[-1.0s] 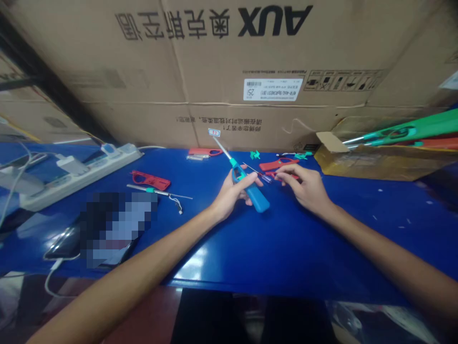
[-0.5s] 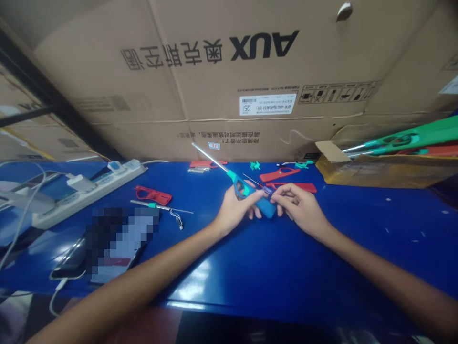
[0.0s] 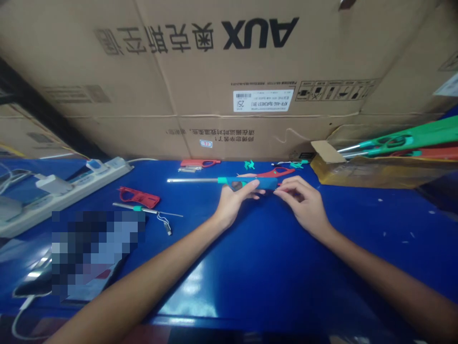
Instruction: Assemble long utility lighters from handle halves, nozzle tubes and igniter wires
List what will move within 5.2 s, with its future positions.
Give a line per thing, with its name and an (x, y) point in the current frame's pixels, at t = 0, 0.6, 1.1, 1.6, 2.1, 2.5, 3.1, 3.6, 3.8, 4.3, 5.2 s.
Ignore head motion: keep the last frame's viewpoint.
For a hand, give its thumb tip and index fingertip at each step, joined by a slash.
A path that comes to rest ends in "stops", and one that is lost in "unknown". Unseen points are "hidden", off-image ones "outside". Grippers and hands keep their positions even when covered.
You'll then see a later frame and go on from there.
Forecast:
blue utility lighter with metal nozzle: (230, 182) (236, 191) (245, 195) (224, 185) (233, 193) (234, 195) (232, 192) (229, 187) (226, 186) (224, 186) (238, 187)
small purple screwdriver: hidden hidden hidden hidden hidden hidden hidden hidden hidden (264, 198) (312, 181)
left hand: (260, 182)/(256, 177) (266, 196)/(258, 190) (270, 195)/(267, 181) (256, 182)/(253, 171) (266, 191)/(270, 189) (269, 195)/(270, 185) (266, 193)/(269, 188) (261, 186)/(264, 188) (256, 182)/(261, 185) (249, 176)/(255, 186) (266, 190)/(259, 204)
right hand: (276, 192)/(277, 194) (284, 179)/(285, 185) (304, 179)/(301, 185) (279, 194)/(280, 195) (281, 194)/(281, 197) (277, 195)/(281, 195) (276, 196)/(269, 191) (269, 205)/(265, 187) (267, 204)/(266, 179) (265, 201)/(264, 196) (304, 184)/(309, 189)

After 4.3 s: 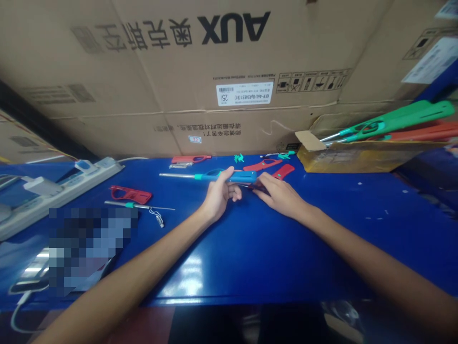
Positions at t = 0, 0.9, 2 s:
blue utility lighter with metal nozzle: (213, 177) (226, 177) (224, 178)
small purple screwdriver: (254, 188) (293, 166) (301, 166)
left hand: (235, 166)/(243, 176) (252, 179)/(247, 193) (250, 178)/(246, 186)
right hand: (255, 191)/(253, 186) (285, 169)/(290, 174) (289, 166)/(293, 170)

